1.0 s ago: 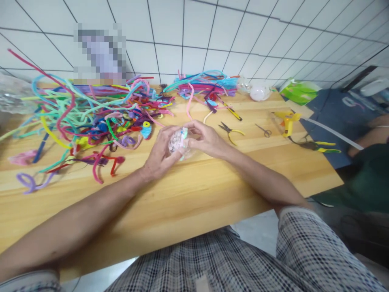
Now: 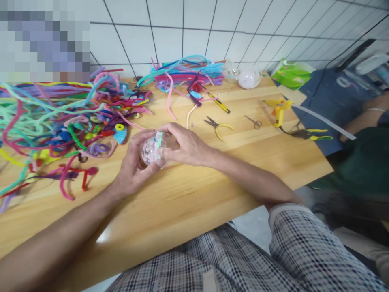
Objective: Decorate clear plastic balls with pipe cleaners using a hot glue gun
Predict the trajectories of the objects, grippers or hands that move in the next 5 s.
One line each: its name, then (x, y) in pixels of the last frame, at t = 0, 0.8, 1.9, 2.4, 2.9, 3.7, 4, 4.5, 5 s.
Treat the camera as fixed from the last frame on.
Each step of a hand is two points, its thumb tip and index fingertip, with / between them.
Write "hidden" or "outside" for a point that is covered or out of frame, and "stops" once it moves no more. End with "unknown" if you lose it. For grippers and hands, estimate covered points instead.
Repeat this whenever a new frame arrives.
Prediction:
clear plastic ball with pipe cleaner bands: (156, 149) (160, 149) (166, 147) (167, 148) (166, 148) (167, 148) (166, 149) (157, 142) (159, 142)
small yellow-handled pliers: (217, 127) (217, 127) (241, 102) (244, 96) (258, 83) (246, 94) (238, 102) (231, 103) (231, 103)
left hand: (163, 161)/(153, 135) (161, 157)/(152, 131) (168, 159)/(163, 132) (168, 160)/(164, 132) (168, 158)/(164, 131) (168, 158)/(165, 132) (168, 158)/(164, 132) (167, 153)/(156, 128) (169, 154)/(156, 128)
right hand: (160, 151)/(155, 134) (211, 119)/(212, 106) (237, 104)/(246, 99) (244, 99)/(241, 103) (269, 78)/(252, 87) (245, 94)/(240, 103) (234, 105)/(238, 101) (160, 152)/(158, 126) (165, 148)/(157, 129)

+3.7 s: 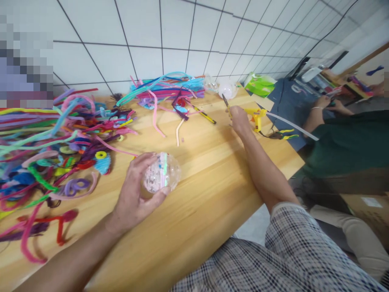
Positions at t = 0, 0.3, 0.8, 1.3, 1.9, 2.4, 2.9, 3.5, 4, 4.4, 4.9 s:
clear plastic ball with pipe cleaner bands: (162, 173) (162, 174) (151, 169) (153, 168) (154, 167) (155, 168) (156, 170) (161, 175) (163, 175) (163, 177) (165, 173)
small yellow-handled pliers: (228, 106) (221, 113) stops
left hand: (164, 182)/(158, 157) (164, 183)/(158, 158) (163, 177)/(148, 155) (165, 178)/(148, 154) (169, 181)/(150, 152) (167, 183)/(150, 153) (168, 181)/(151, 153) (172, 187)/(157, 161) (172, 187)/(162, 162) (171, 189)/(160, 163) (176, 187)/(164, 157)
right hand: (227, 106)/(223, 113) (218, 116)/(221, 111) (156, 181)/(149, 151) (160, 174)/(148, 154) (161, 171)/(148, 153) (162, 172)/(149, 155) (159, 174)/(152, 153) (173, 151)/(170, 140) (176, 131)/(184, 136) (173, 153)/(180, 157) (173, 155)/(178, 158)

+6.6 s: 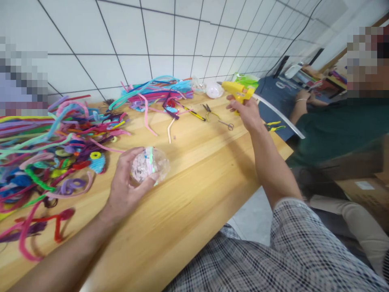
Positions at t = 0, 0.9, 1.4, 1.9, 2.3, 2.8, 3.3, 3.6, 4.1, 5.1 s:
yellow hot glue gun: (238, 90) (191, 146) (191, 152) stops
left hand: (156, 173)/(143, 150) (164, 170)/(146, 145) (163, 170)/(146, 144) stops
right hand: (229, 100)/(229, 100) (188, 162)/(189, 161) (187, 163)/(188, 164) (187, 161)/(189, 159) stops

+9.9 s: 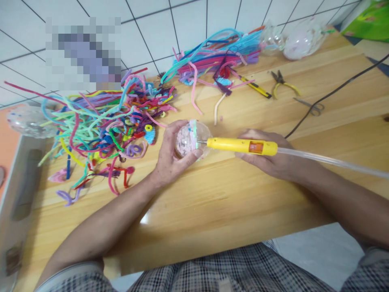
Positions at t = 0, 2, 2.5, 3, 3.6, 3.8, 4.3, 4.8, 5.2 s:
yellow hot glue gun: (242, 146) (354, 68) (344, 71) stops
small metal scissors: (311, 106) (311, 106) (317, 107) (280, 122) (190, 162) (198, 155) (206, 151) (208, 149) (211, 147)
left hand: (200, 154)/(188, 123) (199, 152)/(187, 123) (199, 151)/(188, 123) (202, 153)/(190, 124) (203, 152)/(190, 123) (203, 153)/(189, 123) (202, 154)/(189, 123) (203, 155)/(189, 123) (207, 165)/(189, 122)
right hand: (236, 152)/(237, 150) (327, 96)/(338, 88) (322, 110)/(333, 102) unknown

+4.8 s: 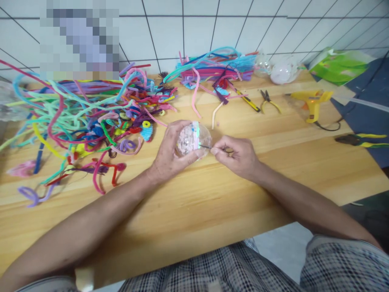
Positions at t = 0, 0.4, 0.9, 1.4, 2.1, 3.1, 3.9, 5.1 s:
left hand: (202, 155)/(192, 124) (205, 166)/(192, 123) (203, 161)/(192, 123) (203, 161)/(192, 123) (203, 168)/(192, 121) (202, 167)/(194, 122) (199, 163)/(191, 123) (198, 159)/(190, 125)
right hand: (213, 149)/(216, 155) (213, 148)/(217, 154) (212, 147)/(217, 154) (209, 148)/(215, 153) (206, 148)/(214, 153) (206, 145)/(214, 151) (204, 148)/(213, 154) (205, 149)/(213, 155)

